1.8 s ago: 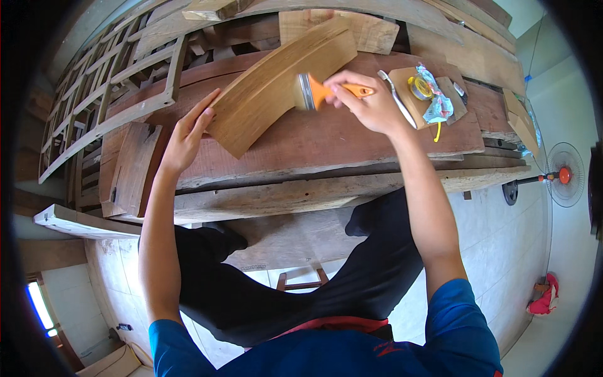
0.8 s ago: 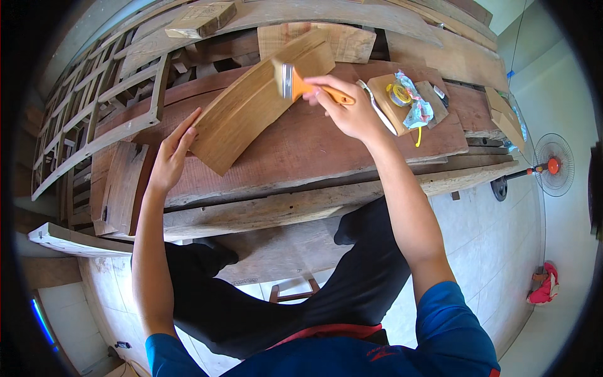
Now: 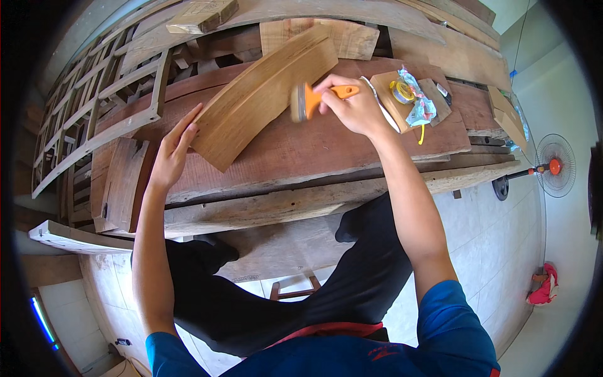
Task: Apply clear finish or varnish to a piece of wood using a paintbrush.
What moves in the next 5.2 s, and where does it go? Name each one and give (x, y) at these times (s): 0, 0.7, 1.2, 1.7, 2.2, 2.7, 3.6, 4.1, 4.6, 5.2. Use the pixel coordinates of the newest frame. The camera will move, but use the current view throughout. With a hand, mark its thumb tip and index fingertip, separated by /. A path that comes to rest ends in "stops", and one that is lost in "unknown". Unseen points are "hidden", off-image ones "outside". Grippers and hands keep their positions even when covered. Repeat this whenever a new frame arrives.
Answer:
light brown grooved wooden board: (259, 95) (259, 95) (259, 95) (258, 94) (258, 95) (271, 96) (260, 97) (260, 98) (257, 98) (255, 98)
orange-handled paintbrush: (319, 98) (319, 68) (326, 73) (335, 79) (339, 61) (356, 58) (253, 140) (235, 144) (244, 153) (239, 139)
left hand: (192, 126)/(199, 108) (193, 126)/(200, 109) (193, 126)/(199, 109) (192, 127)/(199, 109) (191, 126)/(199, 109) (220, 153)/(217, 113) (198, 126)/(208, 109) (192, 123)/(208, 116) (190, 119)/(206, 111) (182, 116)/(203, 106)
right hand: (316, 89)/(309, 84) (324, 77)/(318, 66) (329, 75)/(326, 66) (333, 74)/(330, 74) (341, 61)/(337, 60) (354, 58)/(353, 55) (266, 136)/(250, 134) (251, 159)/(235, 150) (258, 164)/(244, 156) (252, 159)/(239, 152)

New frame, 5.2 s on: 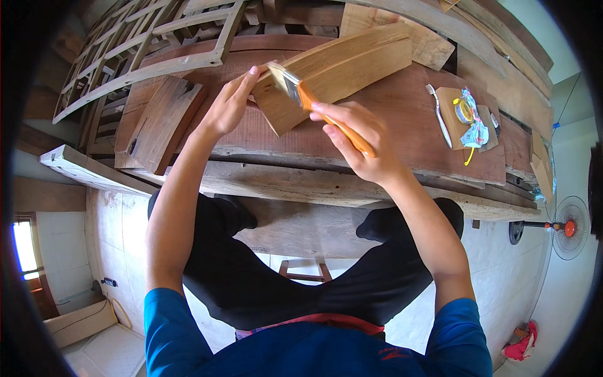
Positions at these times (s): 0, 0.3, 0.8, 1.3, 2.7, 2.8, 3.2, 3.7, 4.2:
orange-handled paintbrush: (316, 107) (326, 95) (328, 128) (346, 101) (353, 93) (361, 105) (374, 106) (381, 85) (397, 61)
left hand: (254, 67)/(273, 65) (254, 67)/(273, 66) (257, 70)/(273, 66) (274, 101)/(273, 67) stops
right hand: (324, 131)/(313, 119) (333, 121)/(322, 102) (335, 126)/(325, 114) (346, 111)/(336, 98) (363, 101)/(351, 93) (367, 101)/(355, 95) (379, 92)/(363, 88) (384, 83)/(372, 79) (397, 76)/(390, 64)

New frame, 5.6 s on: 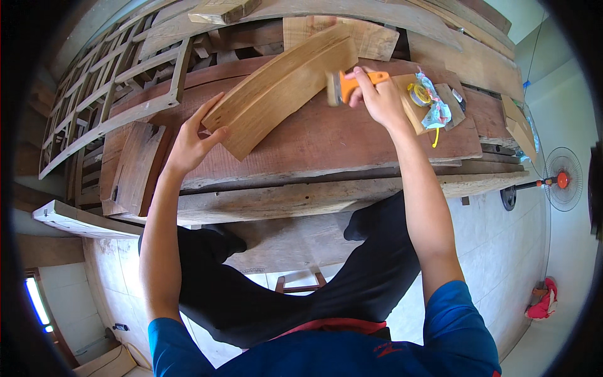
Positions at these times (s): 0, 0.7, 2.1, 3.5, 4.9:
orange-handled paintbrush: (353, 85) (349, 64) (372, 58) (265, 140) (331, 83)
left hand: (228, 131)/(221, 97) (228, 132)/(223, 97) (229, 133)/(224, 96) (204, 101)/(224, 93) (221, 128)/(224, 97)
right hand: (351, 79)/(346, 77) (357, 68)/(344, 66) (371, 58)/(360, 59) (280, 145)/(263, 143) (356, 79)/(331, 73)

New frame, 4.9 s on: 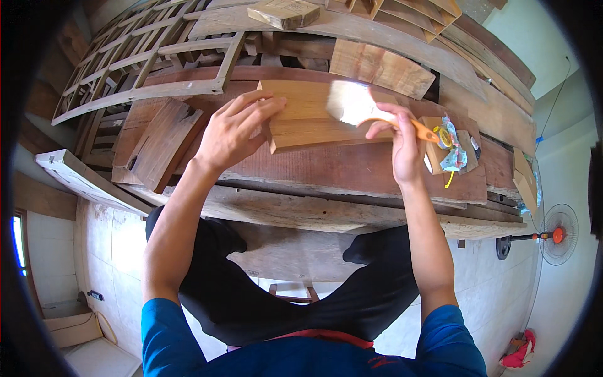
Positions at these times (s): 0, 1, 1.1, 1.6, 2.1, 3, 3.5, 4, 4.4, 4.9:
light brown grooved wooden board: (325, 113) (333, 122) (332, 123) (333, 126) (337, 127) (341, 119) stops
orange-handled paintbrush: (377, 114) (335, 145) (332, 138) (345, 130) (356, 131) (342, 131) (348, 147) (347, 133) (341, 150) (350, 132)
left hand: (263, 128)/(279, 100) (269, 148)/(273, 102) (271, 148)/(274, 103) (275, 151)/(270, 106) (272, 150)/(270, 107) (273, 152)/(266, 112) (275, 156)/(264, 118) (275, 156)/(261, 122) stops
right hand: (400, 116)/(379, 105) (356, 129)/(327, 133) (357, 130)/(328, 134) (367, 125)/(339, 129) (376, 120)/(348, 127) (366, 136)/(339, 133) (370, 139)/(343, 135) (367, 131)/(342, 126) (360, 137)/(335, 137) (370, 132)/(349, 129)

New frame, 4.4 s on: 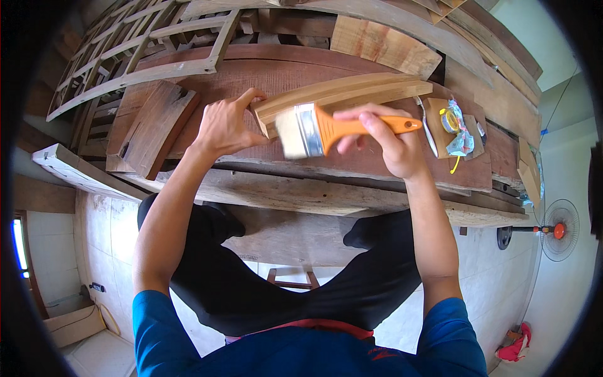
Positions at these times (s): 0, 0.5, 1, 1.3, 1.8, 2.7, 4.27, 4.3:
orange-handled paintbrush: (341, 128) (352, 109) (360, 117) (360, 112) (359, 122) (355, 113) (388, 113) (392, 109)
left hand: (270, 139)/(258, 100) (272, 139)/(257, 103) (271, 141)/(257, 104) (272, 142)/(257, 104) (272, 143)/(259, 110) (273, 137)/(282, 100) stops
right hand: (363, 115)/(335, 115) (373, 109)/(350, 106) (378, 108)/(356, 107) (375, 108)/(358, 107) (377, 112)/(359, 109) (378, 97)/(352, 97) (408, 93)/(388, 93) (409, 93)/(390, 94)

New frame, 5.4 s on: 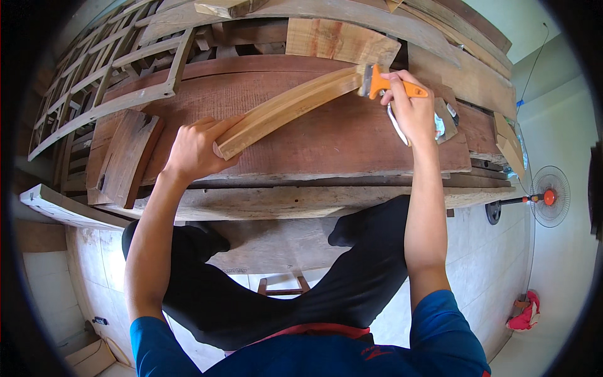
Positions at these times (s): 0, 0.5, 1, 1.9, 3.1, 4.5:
light brown grooved wooden board: (295, 103) (301, 100) (303, 101) (303, 112) stops
orange-handled paintbrush: (385, 84) (276, 148) (412, 78) (291, 154) (271, 163) (386, 88)
left hand: (234, 154)/(239, 117) (233, 155)/(239, 119) (235, 155)/(242, 118) (240, 165)/(252, 124) (241, 163)/(254, 123) (239, 160)/(250, 122)
right hand: (391, 77)/(383, 79) (292, 143)/(275, 142) (415, 76)/(407, 77) (300, 163)/(289, 157) (273, 165)/(273, 166) (395, 85)/(385, 87)

